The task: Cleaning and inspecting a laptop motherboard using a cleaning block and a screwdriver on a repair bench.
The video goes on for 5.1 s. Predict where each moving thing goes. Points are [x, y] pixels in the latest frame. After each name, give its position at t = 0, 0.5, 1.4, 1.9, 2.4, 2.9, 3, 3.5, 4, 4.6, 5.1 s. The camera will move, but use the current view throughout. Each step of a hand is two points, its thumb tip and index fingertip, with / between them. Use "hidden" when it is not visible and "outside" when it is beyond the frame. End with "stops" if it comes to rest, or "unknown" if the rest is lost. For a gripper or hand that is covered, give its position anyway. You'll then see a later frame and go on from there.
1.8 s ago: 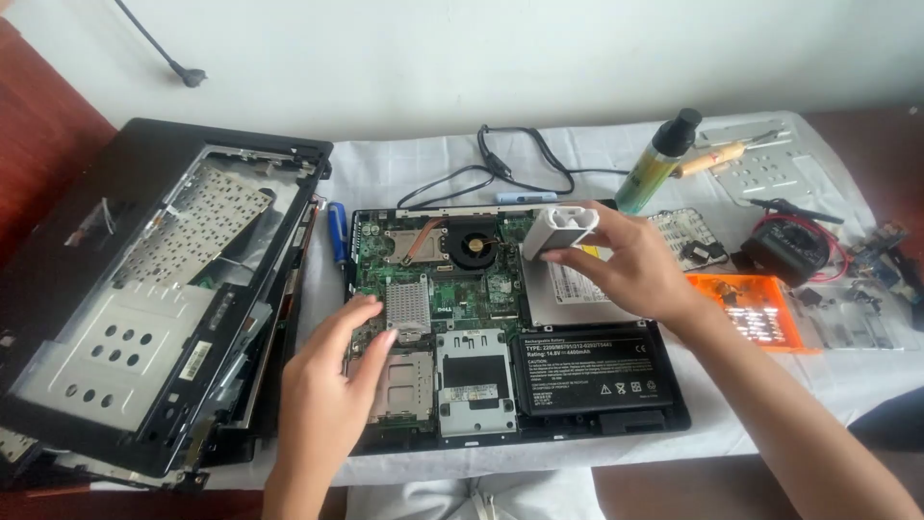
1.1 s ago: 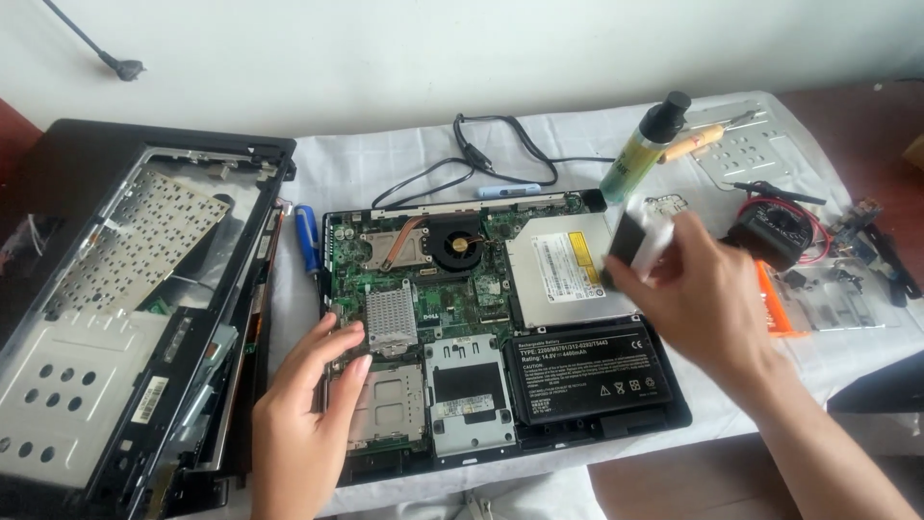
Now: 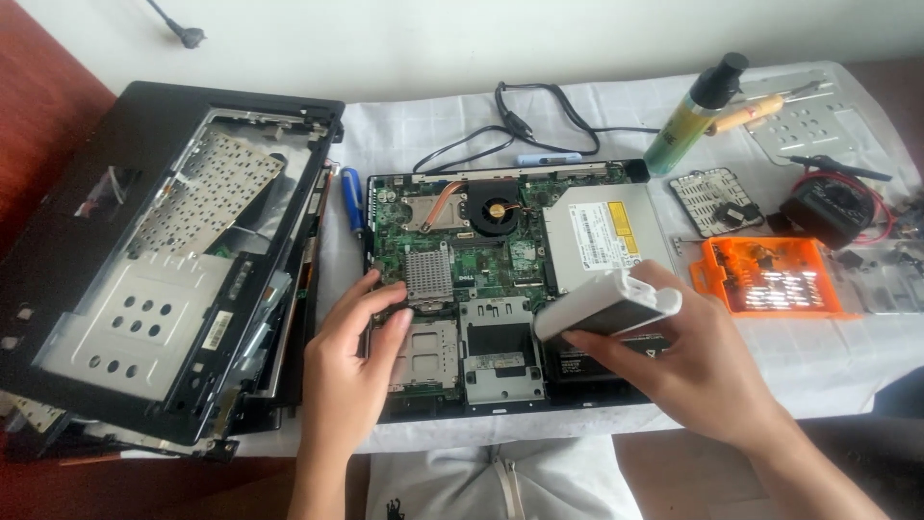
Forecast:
white and grey cleaning brush block: [606, 308] [517, 299] [531, 237] [557, 213] [484, 263] [483, 229] [486, 247] [502, 252] [504, 237] [481, 216] [495, 243]
right hand: [580, 345]/[596, 312] [515, 336]/[503, 310] [534, 272]/[524, 240] [544, 244]/[554, 208] [486, 291]/[472, 251] [476, 263]/[476, 230] [482, 280]/[491, 258] [497, 286]/[490, 270] [496, 268]/[485, 224] [476, 251]/[472, 216] [491, 279]/[488, 252]

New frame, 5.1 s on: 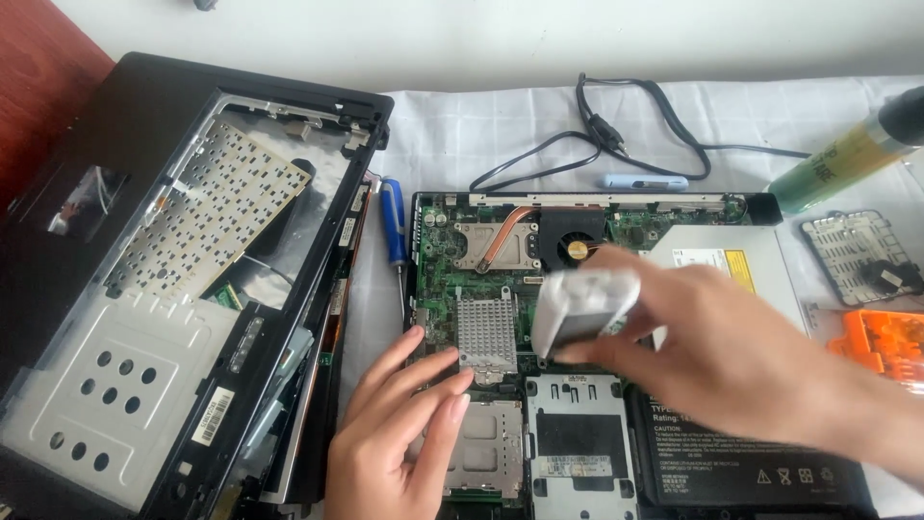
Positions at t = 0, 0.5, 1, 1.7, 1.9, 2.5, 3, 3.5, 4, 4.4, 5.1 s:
white and grey cleaning brush block: [583, 311] [614, 284] [585, 278] [574, 263] [575, 257] [608, 318] [595, 274] [558, 307] [586, 312] [632, 311] [693, 334]
right hand: [576, 361]/[572, 320] [605, 330]/[592, 282] [569, 322]/[586, 280] [564, 311]/[577, 267] [569, 307]/[576, 258] [601, 369]/[582, 310] [588, 319]/[585, 273] [558, 354]/[564, 282] [575, 361]/[595, 333] [629, 363]/[618, 328] [678, 386]/[666, 332]

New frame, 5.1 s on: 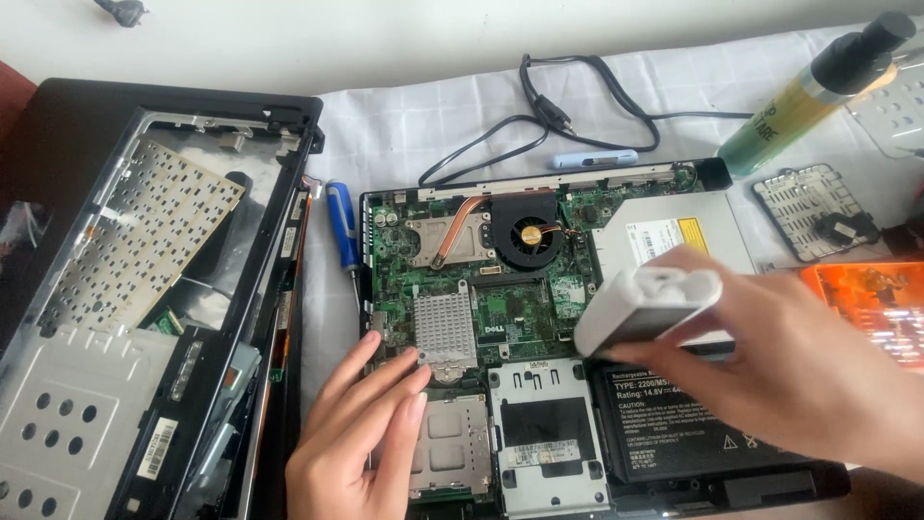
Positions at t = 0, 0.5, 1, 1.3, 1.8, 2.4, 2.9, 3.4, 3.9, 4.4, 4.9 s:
white and grey cleaning brush block: [645, 311] [593, 310] [540, 290] [577, 301] [580, 402] [595, 397] [487, 381] [462, 416] [410, 402] [388, 382] [516, 406]
left hand: [417, 397]/[429, 366] [413, 400]/[426, 366] [407, 402]/[422, 370] [405, 401]/[420, 370] [410, 402]/[422, 370] [389, 403]/[416, 365] [372, 408]/[404, 369] [364, 408]/[396, 364] [277, 457]/[318, 346] outside/[251, 345] outside/[268, 339]
right hand: [635, 364]/[619, 311] [604, 356]/[613, 309] [524, 348]/[514, 302] [596, 343]/[585, 314] [566, 463]/[554, 427] [583, 455]/[579, 401] [514, 413]/[459, 353] [445, 485]/[447, 423] [390, 451]/[391, 397] [373, 441]/[374, 379] [497, 471]/[474, 429]

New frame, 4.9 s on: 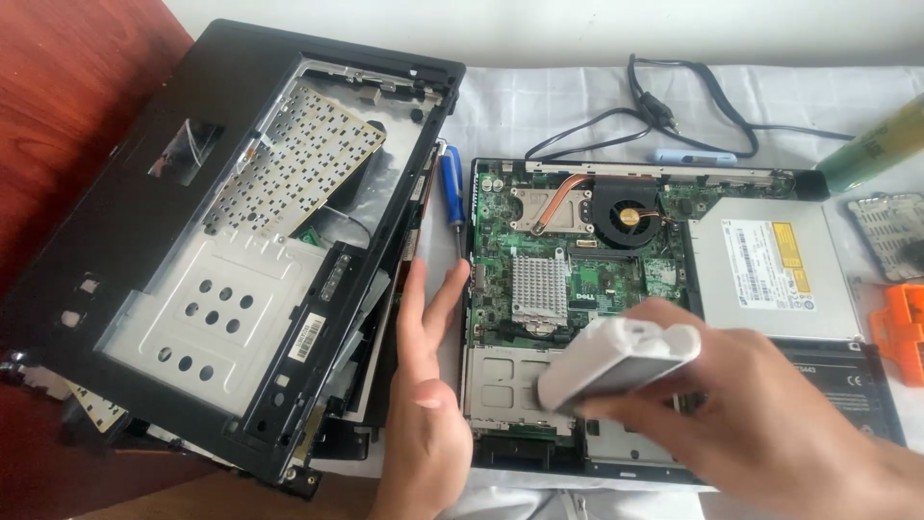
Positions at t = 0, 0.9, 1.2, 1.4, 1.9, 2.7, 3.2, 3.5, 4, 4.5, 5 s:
white and grey cleaning brush block: [616, 363] [551, 324] [604, 349] [603, 274] [574, 225] [475, 235] [484, 237] [491, 243] [508, 195] [541, 186] [544, 201]
left hand: [420, 395]/[417, 263] [452, 365]/[437, 266] [468, 350]/[446, 263] [477, 348]/[467, 274] [516, 350]/[484, 282] [506, 282]/[471, 233] [513, 279]/[478, 234] [528, 285]/[472, 255] [534, 230]/[500, 184] [551, 237]/[529, 186] [536, 249]/[537, 220]
right hand: [594, 416]/[571, 379] [537, 362]/[532, 313] [592, 397]/[577, 331] [589, 328]/[578, 276] [554, 279]/[531, 222] [561, 331]/[534, 291] [556, 326]/[533, 299] [554, 324]/[536, 308] [554, 324]/[541, 311] [561, 324]/[541, 303] [557, 323]/[540, 293]

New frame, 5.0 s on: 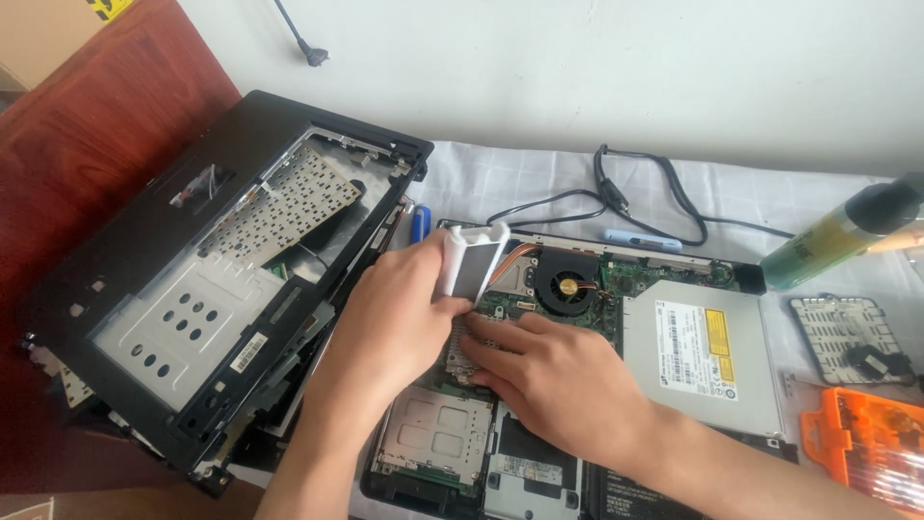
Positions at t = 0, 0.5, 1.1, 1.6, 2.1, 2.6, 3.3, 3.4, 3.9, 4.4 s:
white and grey cleaning brush block: [472, 263] [479, 255] [541, 208] [473, 201] [530, 227] [474, 228] [454, 276] [451, 269] [610, 336] [528, 320]
left hand: [460, 304]/[465, 279] [481, 301]/[468, 241] [529, 247]/[525, 214] [480, 243]/[455, 219] [547, 252]/[531, 213] [471, 254]/[467, 215] [452, 313]/[432, 282] [451, 312]/[433, 280] [601, 387]/[586, 342] [529, 363]/[525, 320]
right hand: [474, 375]/[465, 345] [491, 374]/[480, 357] [480, 377]/[471, 352] [487, 346]/[480, 333] [583, 262]/[576, 252] [587, 268]/[578, 260] [581, 270]/[572, 261] [582, 270]/[572, 260] [598, 255]/[596, 233] [597, 256]/[595, 231]

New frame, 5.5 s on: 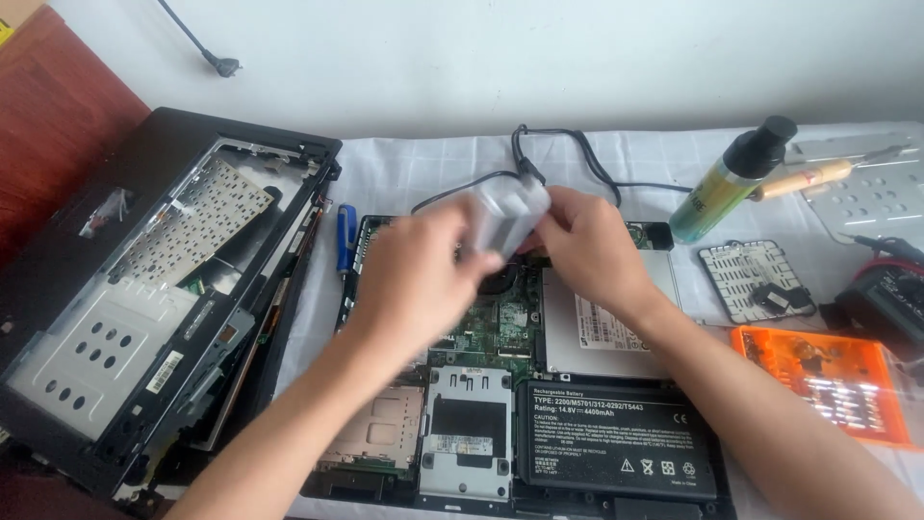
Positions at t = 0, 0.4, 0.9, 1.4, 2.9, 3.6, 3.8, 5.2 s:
white and grey cleaning brush block: [504, 218] [475, 198] [514, 225] [460, 240] [549, 171] [458, 177] [472, 176] [602, 277]
left hand: [509, 259]/[493, 241] [489, 242]/[465, 208] [512, 269]/[502, 236] [469, 278]/[452, 240] [540, 209]/[533, 173] [444, 220]/[443, 182] [431, 203]/[440, 180] [596, 330]/[593, 275]
right hand: [529, 215]/[520, 202] [533, 208]/[518, 198] [543, 211]/[541, 199] [525, 220]/[515, 205] [634, 144]/[609, 125] [624, 149]/[567, 145] [623, 148]/[564, 147] [728, 111]/[611, 112]

